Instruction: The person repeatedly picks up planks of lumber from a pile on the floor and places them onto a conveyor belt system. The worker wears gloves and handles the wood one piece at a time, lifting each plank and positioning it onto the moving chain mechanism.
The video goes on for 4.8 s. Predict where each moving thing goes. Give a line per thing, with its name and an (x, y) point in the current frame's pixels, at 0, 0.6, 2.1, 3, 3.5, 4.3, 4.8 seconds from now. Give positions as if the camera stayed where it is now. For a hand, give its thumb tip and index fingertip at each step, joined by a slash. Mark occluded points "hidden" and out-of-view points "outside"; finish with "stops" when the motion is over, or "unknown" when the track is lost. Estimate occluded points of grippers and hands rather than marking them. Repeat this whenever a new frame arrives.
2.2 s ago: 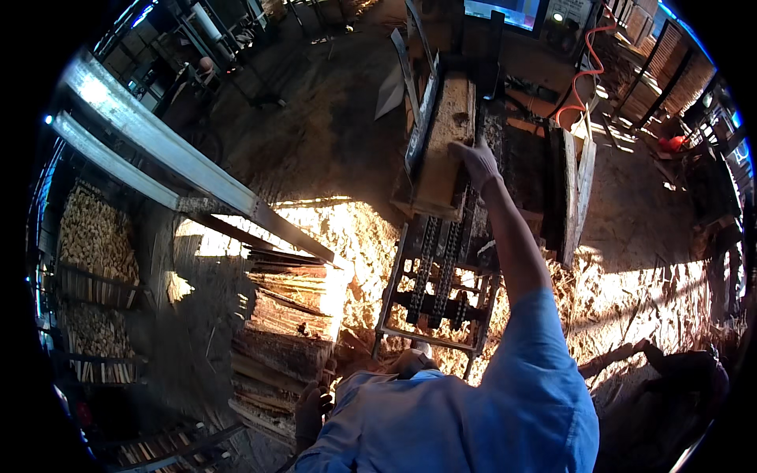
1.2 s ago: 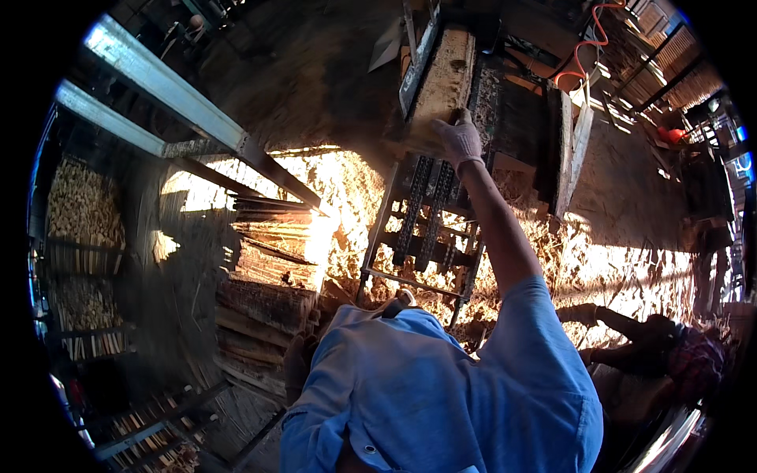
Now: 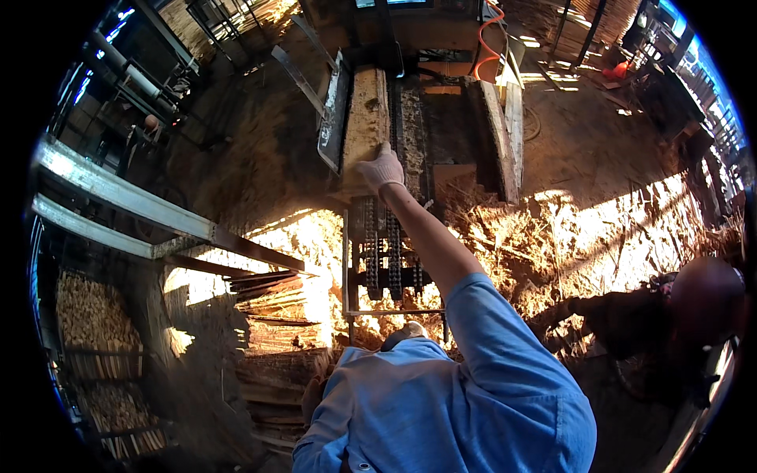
reddish bark-edged plank: hidden hidden (281, 378) (288, 376) (283, 379) (286, 393) (227, 368)
narrow bark-edged plank: hidden hidden (272, 362) (272, 362) (279, 367) (274, 381) (274, 336)
left hand: (316, 378)/(320, 373) (325, 383)/(329, 378) (304, 372)/(295, 395) (299, 374)/(295, 382) (298, 375)/(295, 380) (299, 396)/(298, 397) (257, 398)/(239, 395)
right hand: (359, 166)/(385, 145) (379, 151)/(389, 148) (415, 124)/(422, 117) (320, 379)/(318, 351) (319, 385)/(320, 364) (311, 397)/(320, 388) (327, 374)/(332, 361)

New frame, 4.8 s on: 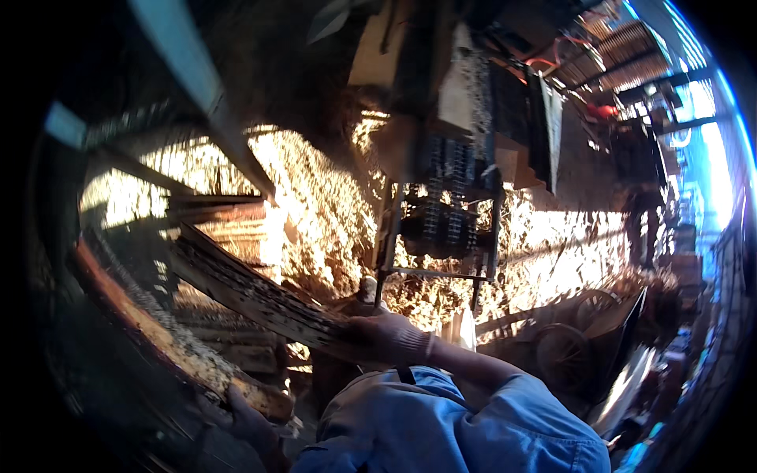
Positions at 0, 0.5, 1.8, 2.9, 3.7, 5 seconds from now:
reddish bark-edged plank: (177, 343) (488, 163) (405, 214) (277, 263) (343, 192) (426, 76)
narrow bark-edged plank: (272, 298) (454, 321) (433, 270) (322, 258) (379, 183) (445, 70)
left hand: (229, 387)/(199, 384) (468, 188)/(451, 156) (418, 305)/(432, 285) (313, 313)/(301, 264) (364, 294)/(319, 228) (293, 397)/(286, 394)
right hand: (348, 352)/(346, 332) (469, 368)/(475, 345) (421, 369)/(425, 316) (345, 347)/(334, 317) (380, 299)/(385, 233) (433, 82)/(450, 81)

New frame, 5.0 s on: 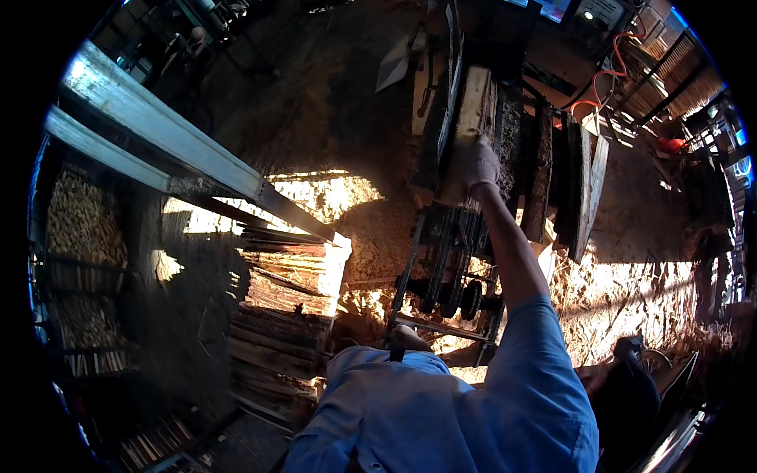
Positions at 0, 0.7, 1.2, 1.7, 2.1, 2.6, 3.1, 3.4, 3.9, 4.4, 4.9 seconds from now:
narrow bark-edged plank: (471, 132) (513, 115) hidden hidden hidden hidden hidden hidden hidden (449, 162) (449, 162)
thick plank with dark knots: hidden hidden (283, 317) (283, 317) (280, 323) (278, 329) (286, 346) (295, 346) (260, 304) (257, 298) (238, 280)
wide streaked plank: hidden hidden (284, 326) (284, 326) (281, 331) (276, 339) (295, 333) (308, 330) (259, 320) (234, 301) (212, 286)
left hand: (314, 402)/(310, 398) (326, 399)/(323, 395) (337, 402)/(335, 400) (362, 453)/(357, 453) (375, 452)/(373, 452) (363, 447)/(360, 447) (290, 381)/(305, 371) (286, 361)/(304, 342) (259, 338)/(265, 332) (242, 336)/(249, 329) (228, 329)/(239, 323)
right hand: (461, 146)/(480, 142) (479, 139)/(493, 132) (339, 332)/(330, 292) (302, 346)/(300, 315) (299, 346)/(299, 324) (295, 353)/(294, 335) (299, 352)/(308, 337) (320, 368)/(325, 349) (274, 330)/(284, 325) (268, 339)/(281, 333) (262, 344)/(269, 308)

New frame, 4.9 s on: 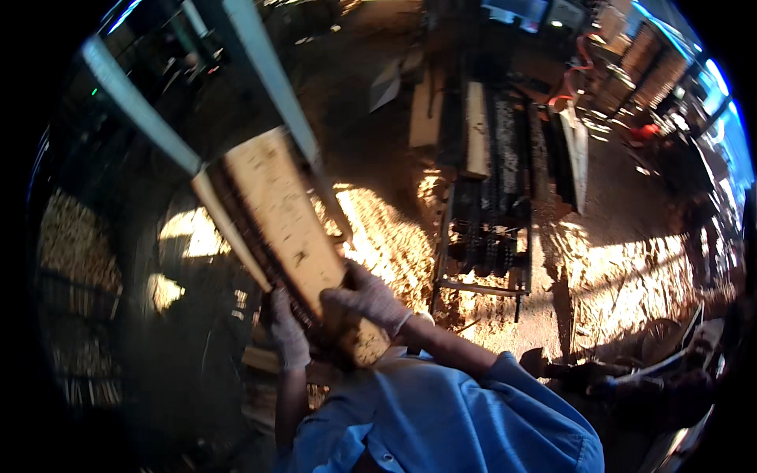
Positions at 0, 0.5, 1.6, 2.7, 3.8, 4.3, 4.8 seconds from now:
thick plank with dark knots: (296, 236) (421, 193) (478, 139) stops
wide streaked plank: (252, 260) (292, 233) (264, 350) (276, 313) (286, 306) (286, 296) (285, 297)
left hand: (278, 293)/(287, 292) (293, 264)/(294, 266) (272, 363)/(266, 361) (291, 326)/(281, 330) (300, 327)/(295, 326) (309, 315)/(303, 318) (309, 318)/(304, 323)
right hand: (329, 292)/(332, 261) (438, 232)/(435, 224) (479, 126)/(490, 132) (470, 122)/(482, 118) (466, 128)/(472, 120) stops

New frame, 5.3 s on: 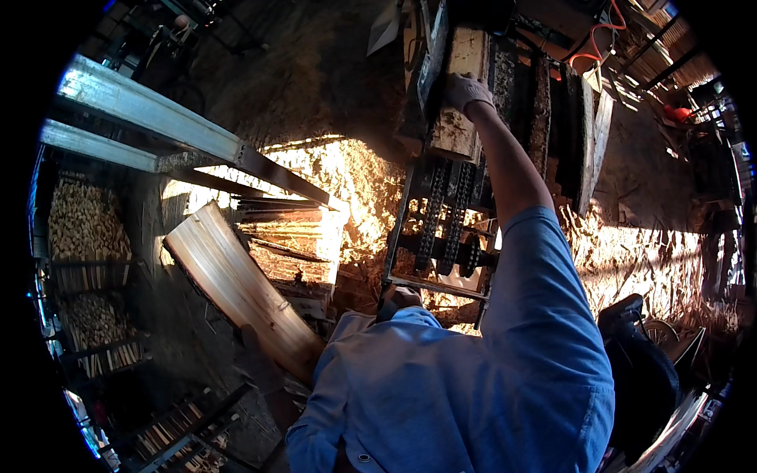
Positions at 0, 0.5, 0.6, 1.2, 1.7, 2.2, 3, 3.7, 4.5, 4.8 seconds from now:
thick plank with dark knots: (461, 95) (460, 94) (465, 95) (461, 94) (465, 80) (465, 80) hidden hidden hidden hidden
wide streaked plank: (239, 291) (239, 293) (242, 289) (238, 296) (238, 282) (438, 115) (466, 95) (450, 115) stops
left hand: (245, 326)/(247, 323) (244, 329)/(244, 321) (244, 329)/(244, 320) (243, 332)/(246, 324) (249, 330)/(247, 322) (396, 213)/(385, 188) (292, 339)/(299, 338) (316, 349)/(318, 346) (299, 343)/(298, 347) (294, 329)/(291, 343)
right hand: (442, 92)/(451, 77) (440, 95)/(449, 77) (441, 94)/(451, 77) (444, 90)/(452, 77) (425, 103)/(440, 78) (343, 302)/(381, 197) (484, 87)/(486, 82) (402, 200)/(409, 167) (323, 306)/(327, 292) (320, 309)/(321, 297)

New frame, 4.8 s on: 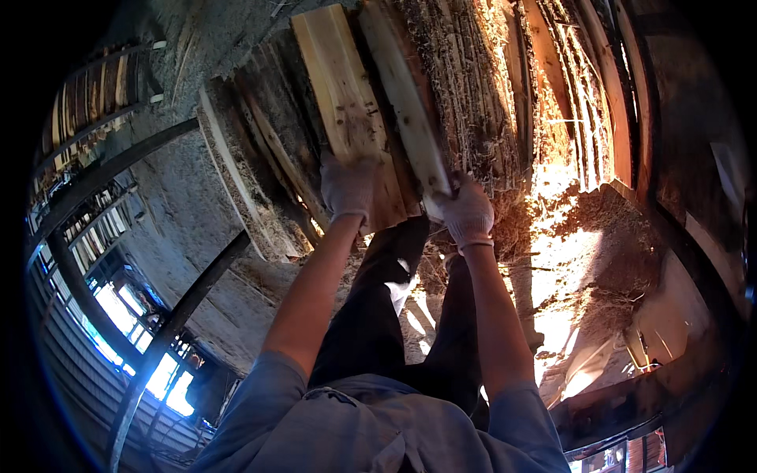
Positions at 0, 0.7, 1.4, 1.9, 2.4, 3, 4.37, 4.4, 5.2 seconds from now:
wide yellowish plank: (352, 116) (364, 183) (365, 218) (548, 154) (592, 244) outside outside outside (672, 398)
pale plank with dark bark edges: (410, 104) (412, 195) (410, 237) (628, 453) outside (673, 424) hidden hidden hidden
left hand: (371, 156)/(335, 151) (379, 220)/(380, 196) (375, 249)/(373, 235) (446, 294)/(433, 247) (500, 348)/(509, 280) outside/(407, 463) outside outside (432, 386)/(430, 355)
right hand: (439, 191)/(457, 176) (414, 263)/(431, 241) (401, 283)/(433, 254) (530, 460)/(565, 406) (606, 457)/(600, 447) (674, 405)/(670, 401) outside outside (672, 394)/(668, 393)

